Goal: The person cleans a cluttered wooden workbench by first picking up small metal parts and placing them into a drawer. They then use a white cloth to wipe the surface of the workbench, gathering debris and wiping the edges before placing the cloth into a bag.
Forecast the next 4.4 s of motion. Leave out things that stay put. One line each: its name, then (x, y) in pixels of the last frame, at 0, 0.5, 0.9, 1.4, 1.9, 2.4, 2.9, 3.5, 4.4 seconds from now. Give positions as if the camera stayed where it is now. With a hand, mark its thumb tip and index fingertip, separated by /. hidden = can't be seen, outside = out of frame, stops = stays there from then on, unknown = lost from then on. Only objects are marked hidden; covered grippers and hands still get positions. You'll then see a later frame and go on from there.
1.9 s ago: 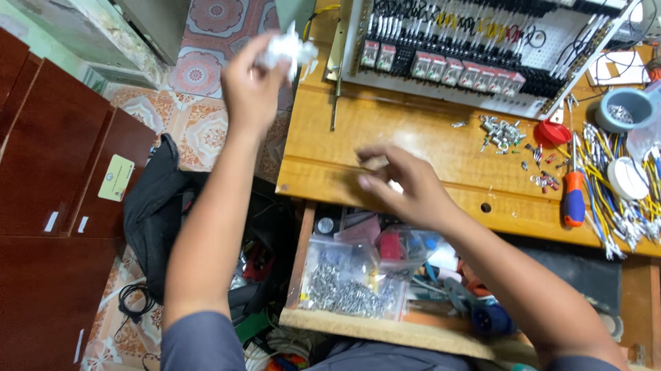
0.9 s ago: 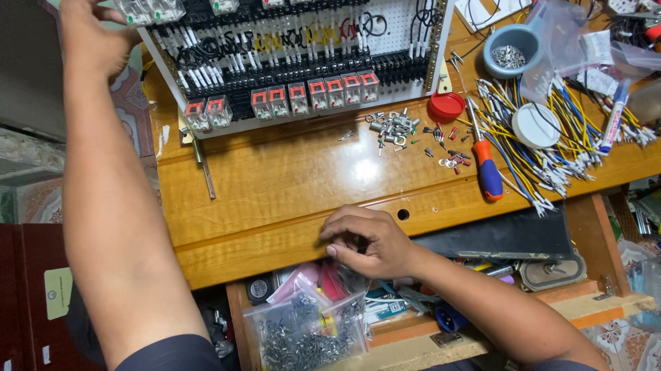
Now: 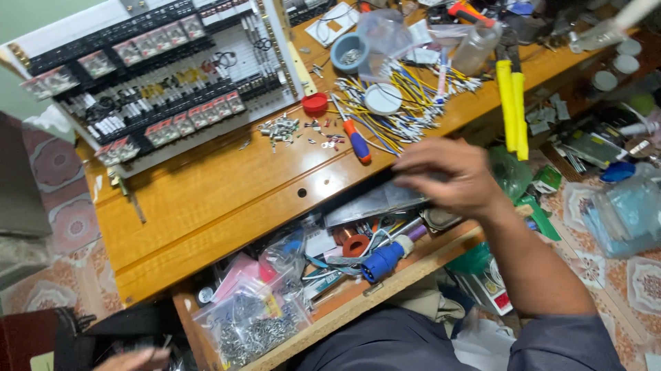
right hand: (407, 178)/(405, 167) (599, 197)/(593, 202) (437, 163)/(437, 149) (348, 150)/(344, 139) (340, 147)/(333, 136) (335, 156)/(335, 145) (339, 151)/(336, 144) (354, 129)/(350, 121) (344, 150)/(339, 154)

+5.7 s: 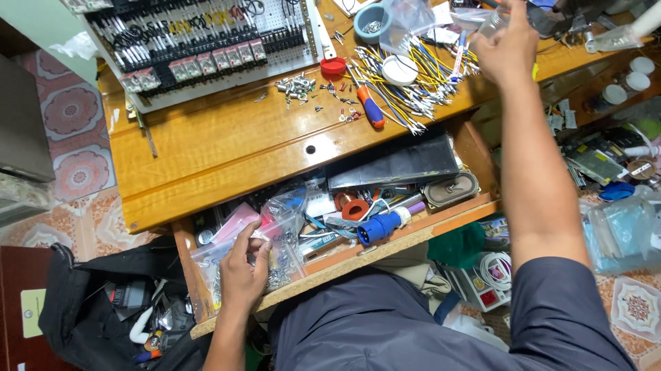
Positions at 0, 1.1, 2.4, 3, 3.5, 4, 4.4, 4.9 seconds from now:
clear plastic jar: (493, 25) (334, 186) (323, 196) (314, 190) stops
bunch of small red and metal crimp terminals: (348, 113) (346, 112) (324, 126) stops
left hand: (267, 245)/(259, 222) (340, 198)/(326, 172) (326, 200)/(313, 184) (321, 203)/(304, 188) (317, 201)/(307, 191) stops
right hand: (481, 37)/(496, 9) (355, 118)/(347, 102) (358, 106)/(359, 95) (348, 92)/(345, 90) (357, 84)/(348, 82) (350, 80)/(353, 80) (355, 84)/(358, 72) (352, 75)/(355, 81)

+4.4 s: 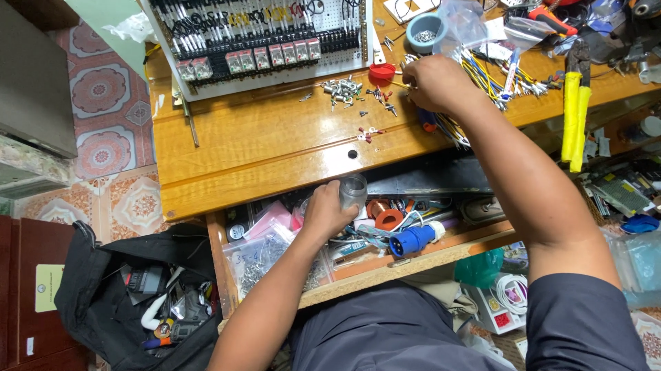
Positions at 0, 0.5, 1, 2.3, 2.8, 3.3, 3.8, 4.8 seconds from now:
clear plastic jar: (353, 194) (353, 193) (353, 193) (355, 195) (358, 198) (370, 199) (363, 199) (354, 188)
left hand: (355, 208)/(343, 200) (356, 208)/(343, 199) (355, 208)/(343, 200) (357, 209)/(344, 200) (366, 204)/(352, 189) (380, 204)/(368, 190) (369, 196)/(366, 185) (360, 190)/(350, 198)
right hand: (405, 96)/(409, 83) (402, 86)/(404, 92) (394, 91)/(381, 86) (394, 100)/(386, 84) (387, 104)/(383, 106) (398, 122)/(389, 116) (402, 136)/(396, 123) (396, 140)/(393, 123)

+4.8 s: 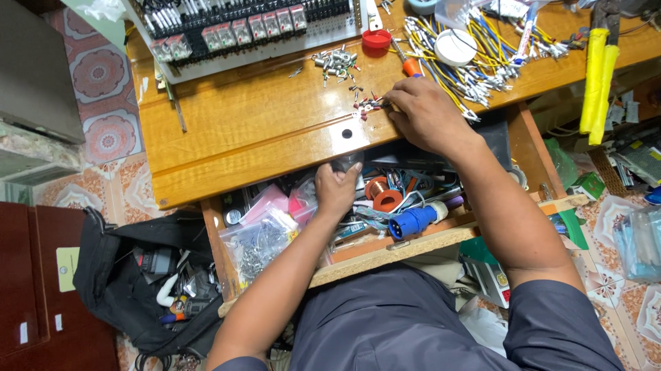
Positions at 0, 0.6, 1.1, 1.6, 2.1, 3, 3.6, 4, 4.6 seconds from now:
bunch of small red and metal crimp terminals: (369, 105) (367, 107) (368, 106) (354, 113) (345, 128) (343, 130) (339, 136) (337, 136) (327, 143)
left hand: (355, 170)/(345, 179) (360, 154)/(349, 178) (358, 166)/(355, 164) (359, 166)/(356, 163) (360, 163)/(356, 161) (359, 162)/(357, 164) (359, 163)/(357, 164) (358, 165)/(355, 165) (350, 172)/(353, 172)
right hand: (390, 116)/(386, 98) (403, 105)/(397, 88) (389, 108)/(385, 103) (361, 120)/(357, 114) (352, 131)/(349, 129) (341, 136)/(338, 136) (350, 130)/(344, 129) (350, 131)/(343, 126) (329, 143)/(326, 135)

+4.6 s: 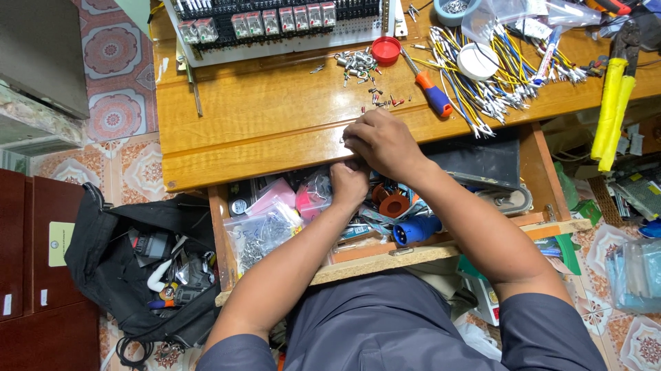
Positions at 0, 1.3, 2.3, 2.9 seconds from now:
bunch of small red and metal crimp terminals: (345, 140) (329, 129) stops
left hand: (360, 173)/(363, 173) (375, 167)/(368, 165) stops
right hand: (346, 141)/(345, 132) (377, 115)/(370, 113) (366, 135)/(363, 126) (359, 136)/(361, 130)

